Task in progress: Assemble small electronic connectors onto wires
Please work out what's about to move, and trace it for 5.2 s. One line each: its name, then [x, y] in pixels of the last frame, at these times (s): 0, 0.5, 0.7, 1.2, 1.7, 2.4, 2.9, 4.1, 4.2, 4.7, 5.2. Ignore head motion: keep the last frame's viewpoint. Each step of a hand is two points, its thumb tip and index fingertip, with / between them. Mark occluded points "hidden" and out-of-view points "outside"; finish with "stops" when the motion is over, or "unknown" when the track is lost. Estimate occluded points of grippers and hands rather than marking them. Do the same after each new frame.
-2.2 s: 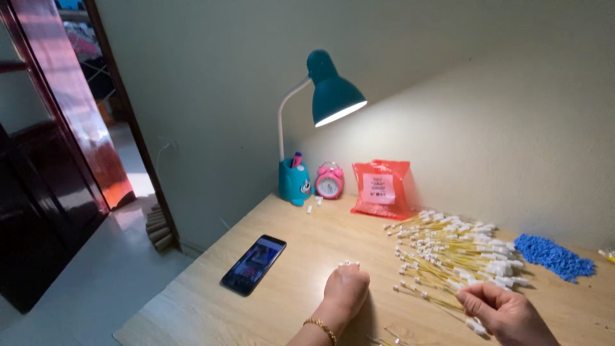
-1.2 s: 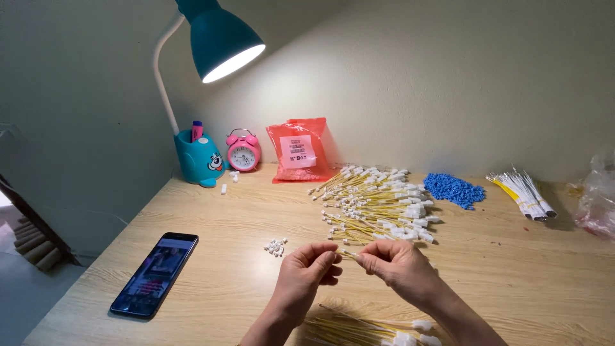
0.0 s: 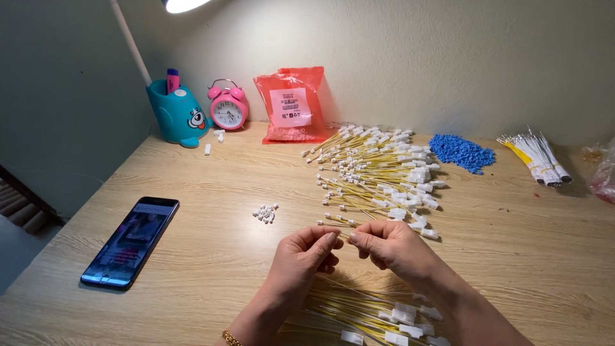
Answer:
left hand: [335, 237]/[340, 235] [336, 239]/[340, 241] [335, 237]/[338, 241] [336, 238]/[339, 243] [334, 236]/[337, 237] [340, 243]/[340, 248] [337, 240]/[338, 247] [334, 242]/[339, 237] [336, 242]/[340, 239] [341, 245]/[348, 245] [340, 244]/[345, 248]

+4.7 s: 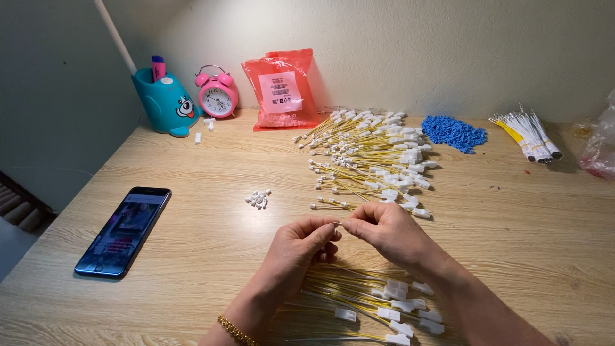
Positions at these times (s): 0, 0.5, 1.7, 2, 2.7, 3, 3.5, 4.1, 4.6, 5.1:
left hand: [333, 226]/[339, 226] [331, 225]/[336, 228] [327, 224]/[329, 221] [329, 226]/[331, 223] [332, 228]/[329, 219] [332, 228]/[329, 221] [326, 223]/[332, 218] [330, 223]/[333, 232] [328, 222]/[329, 231] [327, 221]/[328, 229]

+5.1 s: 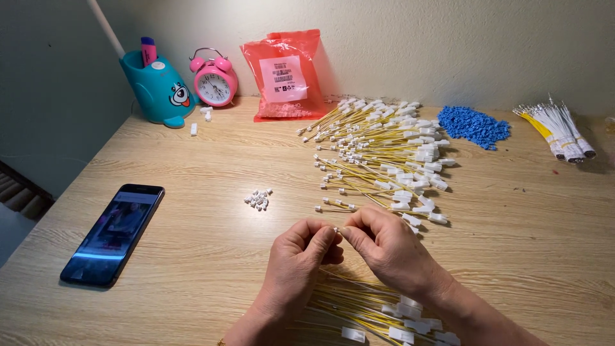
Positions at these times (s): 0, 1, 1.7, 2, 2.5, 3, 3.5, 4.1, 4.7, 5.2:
yellow and white wire pair with white plug: [343, 231] [346, 240] [347, 231] [344, 230] [346, 228] [359, 231] [363, 226] [365, 212] [357, 204] hidden
small white connector: [336, 229] [337, 237] [339, 230] [334, 228] [335, 227] [337, 228] [316, 220] [307, 215] [301, 210] hidden
left hand: [334, 229]/[335, 238] [334, 235]/[331, 246] [333, 230]/[336, 238] [328, 225]/[333, 237] [328, 225]/[334, 236] [333, 228]/[337, 235] [312, 217]/[313, 225] [302, 212]/[301, 220] [294, 208]/[296, 211] [307, 215]/[310, 205]
right hand: [344, 228]/[347, 240] [347, 239]/[348, 249] [347, 232]/[350, 242] [341, 235]/[342, 241] [346, 232]/[345, 236] [342, 233]/[344, 241] [380, 232]/[369, 237] [396, 205]/[390, 207] [391, 209]/[390, 192] [379, 308]/[386, 296]

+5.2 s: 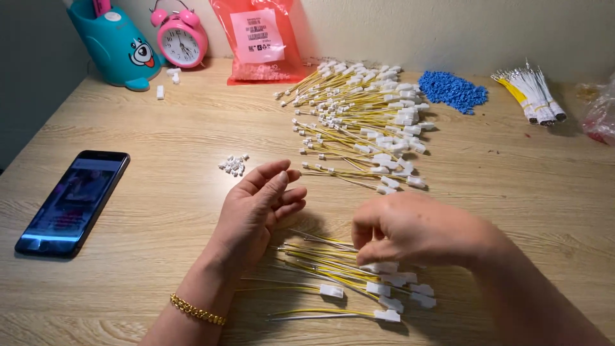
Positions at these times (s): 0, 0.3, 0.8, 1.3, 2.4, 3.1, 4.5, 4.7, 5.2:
yellow and white wire pair with white plug: [332, 275] [292, 285] [327, 225] [346, 201] [325, 194] [339, 194] [330, 194] [327, 198] [324, 200]
left hand: [283, 175]/[287, 165] [289, 177]/[292, 168] [337, 233]/[337, 237] [296, 204]/[293, 217] [313, 196]/[314, 201] [114, 175]/[68, 169] [320, 206]/[321, 202] [317, 204]/[319, 204] [312, 199]/[310, 209]
right hand: [356, 263]/[363, 252] [328, 304]/[337, 279] [335, 231]/[354, 221] [387, 212]/[401, 202] [327, 193]/[333, 209] [343, 195]/[340, 203] [332, 192]/[335, 206] [327, 196]/[334, 211] [324, 198]/[330, 215]

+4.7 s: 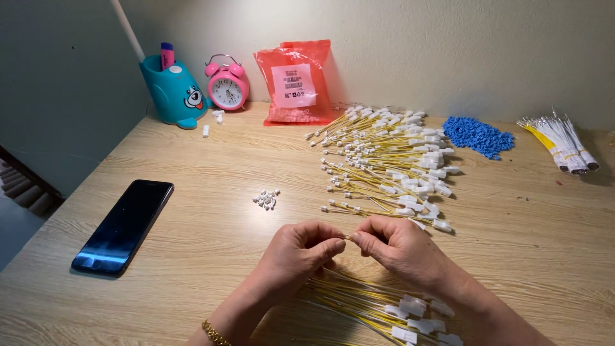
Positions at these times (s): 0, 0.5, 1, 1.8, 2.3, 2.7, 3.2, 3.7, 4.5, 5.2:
yellow and white wire pair with white plug: [353, 237] [350, 239] [350, 239] [348, 236] [346, 237] [351, 232] [359, 225] [359, 228] [359, 233] [359, 237]
small white connector: hidden hidden hidden hidden hidden hidden hidden [338, 224] [344, 230] [348, 236]
left hand: [343, 243]/[345, 243] [338, 238]/[336, 247] [338, 239]/[338, 234] [331, 230]/[335, 234] [338, 234]/[339, 240] [282, 193]/[269, 190] [324, 202]/[319, 205] [335, 224]/[340, 217] [341, 230]/[341, 220] [346, 235]/[348, 223]
right hand: [352, 236]/[359, 251] [350, 238]/[355, 254] [352, 236]/[360, 253] [352, 235]/[355, 247] [350, 238]/[352, 249] [353, 234]/[356, 246] [361, 225]/[363, 236] [363, 229]/[364, 237] [359, 235]/[365, 244] [362, 237]/[367, 250]

